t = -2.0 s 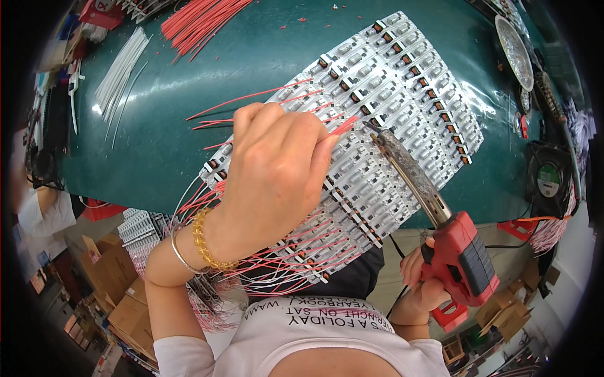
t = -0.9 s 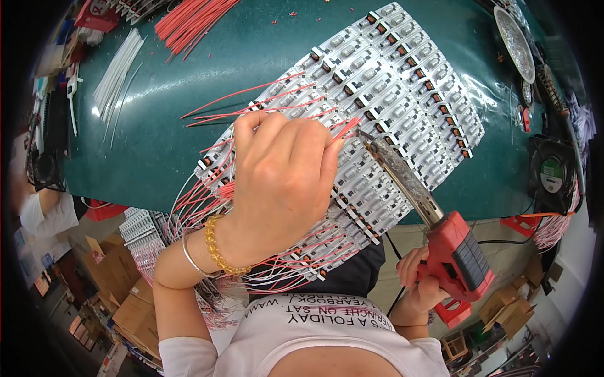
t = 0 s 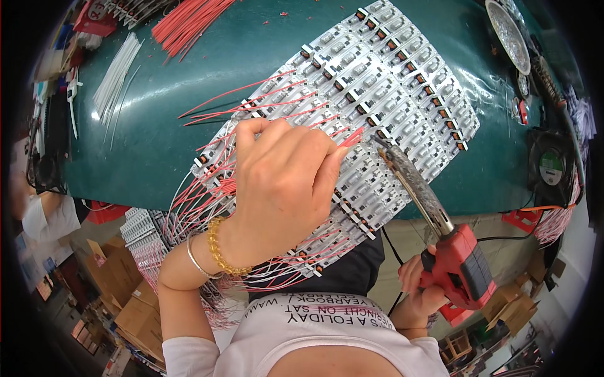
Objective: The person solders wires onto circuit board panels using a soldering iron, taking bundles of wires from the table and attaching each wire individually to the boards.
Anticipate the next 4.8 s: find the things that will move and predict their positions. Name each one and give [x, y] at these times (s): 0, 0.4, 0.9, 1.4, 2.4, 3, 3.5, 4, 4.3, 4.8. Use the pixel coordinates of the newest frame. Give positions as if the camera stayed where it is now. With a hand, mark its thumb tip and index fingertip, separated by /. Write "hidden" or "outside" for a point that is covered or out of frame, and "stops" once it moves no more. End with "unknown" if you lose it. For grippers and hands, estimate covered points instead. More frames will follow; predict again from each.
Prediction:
red soldering gun: [456, 249] [445, 247] [456, 251] [454, 254] [461, 263] [449, 261] [449, 263] [450, 264] [457, 269] [447, 268]
handful of red wires: [350, 140] [347, 140] [350, 138] [359, 150] [365, 154] [367, 163] [367, 162] [366, 162] [371, 162] [375, 174]
left hand: [335, 151]/[328, 158] [335, 152]/[327, 161] [333, 148]/[327, 158] [345, 163]/[334, 172] [344, 167]/[335, 171] [353, 175]/[341, 183] [350, 172]/[343, 182] [348, 169]/[343, 181] [352, 176]/[347, 180] [357, 184]/[351, 186]
right hand: [437, 302]/[429, 236] [422, 295]/[421, 252] [432, 304]/[430, 237] [430, 304]/[433, 249] [437, 312]/[435, 247] [429, 313]/[422, 258] [428, 310]/[426, 248] [429, 311]/[429, 249] [435, 316]/[434, 253] [436, 309]/[426, 266]

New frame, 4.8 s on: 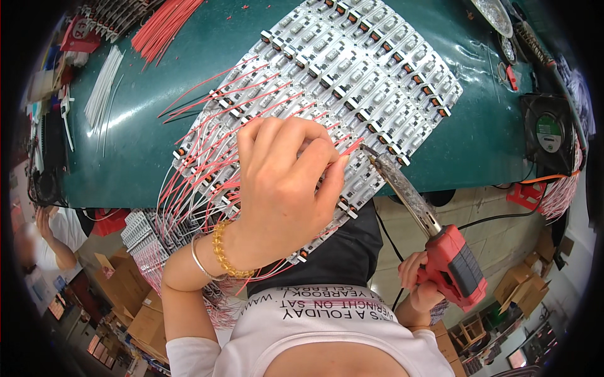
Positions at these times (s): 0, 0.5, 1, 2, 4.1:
red soldering gun: [445, 247] [448, 247] [459, 257] [450, 258] [451, 268]
handful of red wires: [350, 148] [350, 150] [356, 149] [362, 154] [379, 180]
left hand: [334, 161]/[326, 163] [332, 158]/[327, 161] [336, 159]/[324, 165] [348, 168]/[339, 177] [363, 185]/[360, 194]
right hand: [437, 292]/[423, 247] [430, 299]/[422, 237] [438, 302]/[432, 243] [429, 304]/[425, 247] [434, 312]/[430, 254]

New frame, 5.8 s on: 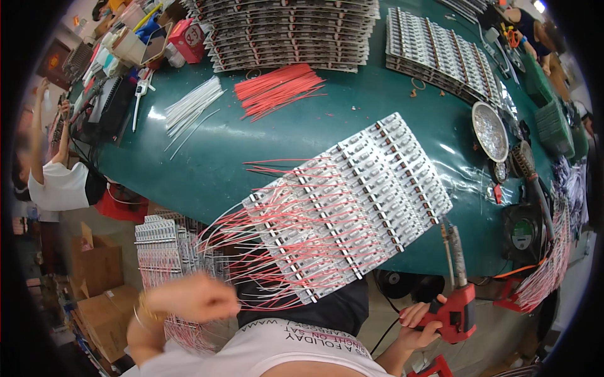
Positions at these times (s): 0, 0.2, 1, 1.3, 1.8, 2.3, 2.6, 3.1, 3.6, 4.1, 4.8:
red soldering gun: [460, 300] [467, 290] [452, 274] [447, 276] [448, 273] [446, 271] [444, 269] [446, 270] [445, 271] [453, 270] [461, 272]
right hand: [440, 327]/[442, 292] [449, 317]/[449, 281] [433, 302]/[436, 277] [427, 303]/[429, 277] [427, 299]/[429, 277] unknown

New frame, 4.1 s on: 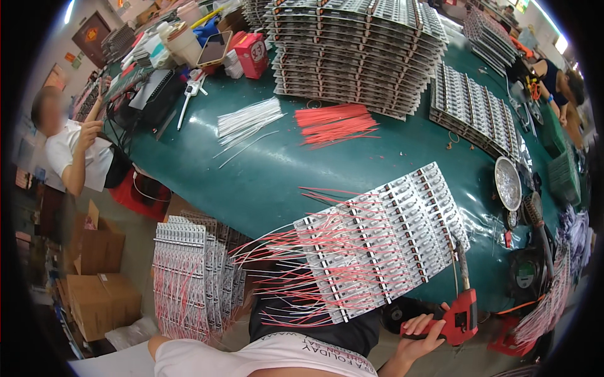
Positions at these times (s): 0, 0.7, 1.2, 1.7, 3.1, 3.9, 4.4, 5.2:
red soldering gun: [464, 303] [471, 305] [471, 307] [471, 304] [465, 298] [455, 297] [460, 283] [438, 249]
handful of white wires: hidden hidden hidden [256, 119] [253, 134] [295, 158] [363, 205] [369, 209]
right hand: [446, 320]/[449, 303] [452, 321]/[456, 304] [453, 321]/[456, 302] [451, 320]/[454, 301] [446, 316]/[448, 297] [433, 323]/[437, 294] [421, 310]/[422, 303] [431, 285]/[425, 272]

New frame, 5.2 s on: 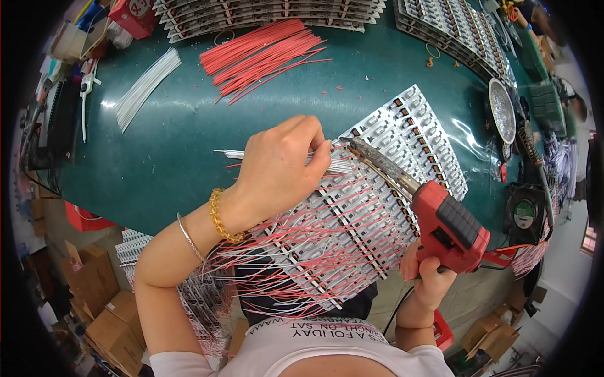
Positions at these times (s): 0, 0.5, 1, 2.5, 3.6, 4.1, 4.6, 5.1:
red soldering gun: [434, 205] [439, 209] [445, 222] [449, 233] [449, 239] [438, 243] [437, 237] [457, 238]
handful of white wires: [332, 165] [333, 165] [335, 165] [327, 170] [350, 177] [352, 181] [251, 170] [277, 162]
left hand: [322, 145]/[309, 148] [320, 146]/[308, 147] [328, 150]/[323, 147] [334, 161]/[330, 162] [340, 167]/[338, 166] [341, 173]/[337, 175] [340, 169]/[335, 169] [365, 173]/[353, 167]
right hand: [432, 261]/[419, 230] [429, 270]/[425, 226] [439, 281]/[428, 233] [437, 291]/[431, 240] [433, 294]/[431, 246] [430, 293]/[421, 254] [426, 290]/[424, 246] [438, 278]/[440, 242]

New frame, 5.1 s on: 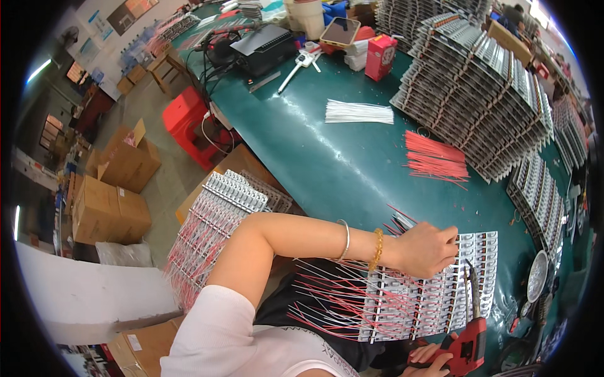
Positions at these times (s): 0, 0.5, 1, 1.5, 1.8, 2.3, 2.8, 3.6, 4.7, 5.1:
red soldering gun: [473, 333] [471, 339] [460, 348] [449, 348] [446, 348] [447, 351] [449, 351] [452, 350] [440, 354] [445, 356]
handful of white wires: [404, 224] [399, 230] [446, 246] [445, 260] [444, 265] [443, 264] [442, 263] [442, 264] [437, 274] [437, 275]
left hand: [447, 263]/[442, 256] [451, 258]/[449, 249] [442, 253]/[438, 247] [437, 261]/[436, 257] [436, 262]/[436, 259] [435, 262]/[435, 259] [435, 262]/[433, 258] [437, 264]/[433, 258] [432, 272]/[429, 267] [432, 271]/[431, 268]
right hand: [448, 353]/[458, 335] [448, 358]/[453, 343] [435, 372]/[442, 345] [428, 375]/[433, 347] [431, 371]/[428, 351] [423, 372]/[432, 348] unknown

